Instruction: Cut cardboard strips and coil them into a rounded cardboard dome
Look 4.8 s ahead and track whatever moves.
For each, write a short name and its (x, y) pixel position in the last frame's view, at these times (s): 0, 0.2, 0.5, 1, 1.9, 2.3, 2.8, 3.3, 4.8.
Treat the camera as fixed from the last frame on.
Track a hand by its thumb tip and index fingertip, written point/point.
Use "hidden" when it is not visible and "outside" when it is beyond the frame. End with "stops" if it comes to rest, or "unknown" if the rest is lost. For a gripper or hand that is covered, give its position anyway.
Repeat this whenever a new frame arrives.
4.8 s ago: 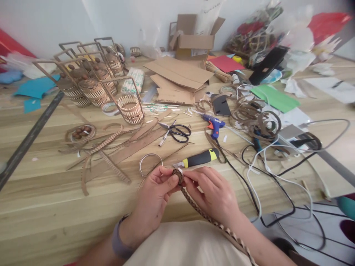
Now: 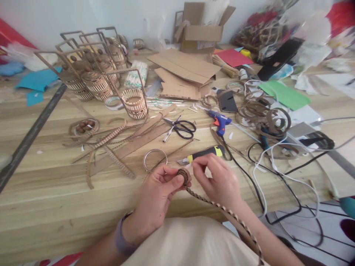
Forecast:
coiled corrugated cardboard strip: (183, 177) (183, 177) (182, 176) (179, 172) (171, 169) (172, 169) (173, 168) (174, 169) (182, 176)
left hand: (189, 177)/(177, 176) (190, 176)/(176, 177) (189, 175)/(175, 177) (184, 172)/(171, 172) (176, 169)/(165, 168) (176, 169)/(166, 167) (177, 169)/(166, 167) (176, 168)/(167, 168) (185, 175)/(173, 175)
right hand: (196, 162)/(194, 169) (202, 151)/(203, 159) (209, 150)/(205, 153) (203, 154)/(197, 154) (219, 150)/(213, 144) (248, 142)/(249, 133) (251, 143)/(251, 136) (247, 143)/(242, 139) (190, 182)/(192, 181)

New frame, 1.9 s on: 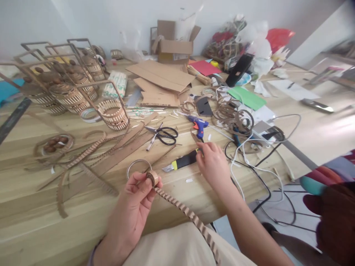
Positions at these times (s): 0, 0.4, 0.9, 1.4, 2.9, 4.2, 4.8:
coiled corrugated cardboard strip: (153, 179) (154, 179) (155, 178) (155, 179) (162, 186) (167, 187) (167, 190)
left hand: (157, 179)/(147, 179) (157, 178)/(149, 178) (158, 178)/(148, 178) (157, 178)/(149, 179) (165, 184)/(154, 185) (168, 192)/(163, 174) (164, 192)/(172, 186)
right hand: (200, 152)/(195, 147) (224, 142)/(225, 134) (227, 142)/(227, 136) (224, 143)/(220, 140) (171, 190)/(172, 189) (171, 189)/(175, 198) (174, 189)/(164, 192)

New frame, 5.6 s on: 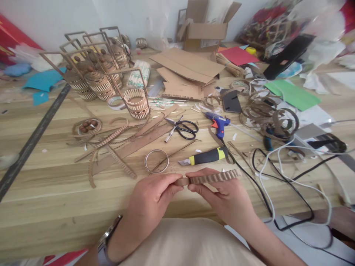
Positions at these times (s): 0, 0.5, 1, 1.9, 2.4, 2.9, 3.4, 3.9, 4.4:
coiled corrugated cardboard strip: (184, 181) (184, 180) (182, 183) (184, 183) (182, 174) (183, 182) (182, 174) (156, 187) (163, 193)
left hand: (180, 180)/(184, 179) (178, 183)/(185, 174) (173, 181)/(182, 185) (170, 183)/(184, 184) (172, 173)/(179, 162) (167, 179)/(183, 178) (178, 180)/(181, 163) (156, 191)/(161, 177) (164, 202)/(170, 186)
right hand: (191, 181)/(183, 184) (189, 181)/(185, 186) (189, 184)/(182, 187) (187, 187)/(180, 190) (182, 178)/(179, 176) (184, 185)/(183, 192) (178, 179)/(182, 184) (172, 183)/(169, 182) (171, 167)/(164, 171)

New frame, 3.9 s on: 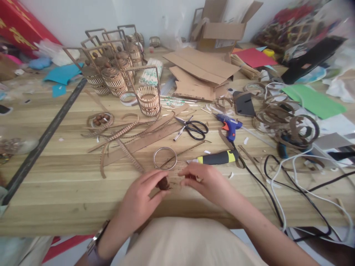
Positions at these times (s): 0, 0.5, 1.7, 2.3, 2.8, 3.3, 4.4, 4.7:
coiled corrugated cardboard strip: (164, 183) (170, 190) (178, 187) (180, 189) (171, 174) (181, 176) (183, 167) (187, 167)
thin tape roll ring: (165, 159) (165, 161) (170, 160) (174, 162) (160, 153) stops
left hand: (164, 187)/(169, 174) (171, 198)/(177, 183) (175, 191)/(183, 184) (179, 197)/(187, 190) (168, 177)/(176, 168) (183, 184)/(189, 167) (188, 176)/(192, 159) (190, 174)/(196, 157)
right hand: (180, 181)/(177, 180) (180, 165)/(173, 168) (192, 165)/(185, 167) (200, 156)/(197, 159) (186, 184)/(190, 156) (192, 177)/(205, 154) (197, 163)/(195, 164) (194, 164)/(195, 162)

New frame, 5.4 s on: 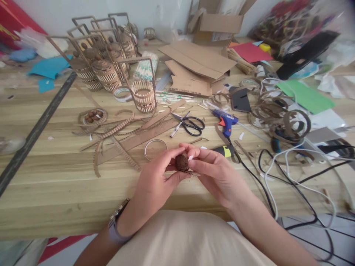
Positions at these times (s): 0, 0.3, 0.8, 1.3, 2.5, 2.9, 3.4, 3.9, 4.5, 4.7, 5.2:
coiled corrugated cardboard strip: (183, 163) (185, 166) (182, 166) (181, 162) (186, 164) (187, 166) (186, 166) (186, 167) (185, 165) (186, 166) (187, 170)
left hand: (188, 170)/(188, 150) (191, 172)/(191, 155) (189, 170)/(188, 156) (182, 165)/(185, 151) (186, 162)/(186, 152) (187, 165)/(188, 154) (187, 164)/(187, 154) (189, 165)/(188, 156) (185, 162)/(185, 153) (186, 162)/(186, 154) (189, 166)/(189, 158)
right hand: (188, 160)/(192, 161) (187, 163)/(189, 158) (187, 165)/(189, 159) (187, 164)/(183, 158) (198, 162)/(192, 163) (199, 162)/(193, 166) (199, 164)/(192, 167) (199, 163)/(194, 168) (201, 164)/(195, 168) (199, 163)/(195, 168) (204, 163)/(200, 170)

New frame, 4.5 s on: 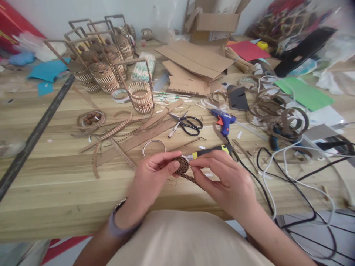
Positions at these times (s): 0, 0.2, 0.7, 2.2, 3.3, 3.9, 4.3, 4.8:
coiled corrugated cardboard strip: (182, 165) (182, 166) (184, 170) (179, 166) (187, 182) (190, 193) (186, 182) (185, 175)
left hand: (182, 162)/(182, 153) (183, 163)/(183, 154) (185, 166)/(186, 158) (182, 162)/(174, 153) (185, 178)/(180, 165) (188, 187)/(190, 177) (184, 170)/(189, 167) (183, 177)/(187, 175)
right hand: (197, 163)/(191, 168) (195, 163)/(191, 168) (200, 162)/(196, 170) (192, 189)/(196, 182) (204, 177)/(198, 186) (194, 205)/(196, 181) (190, 187)/(188, 180) (188, 176)/(192, 182)

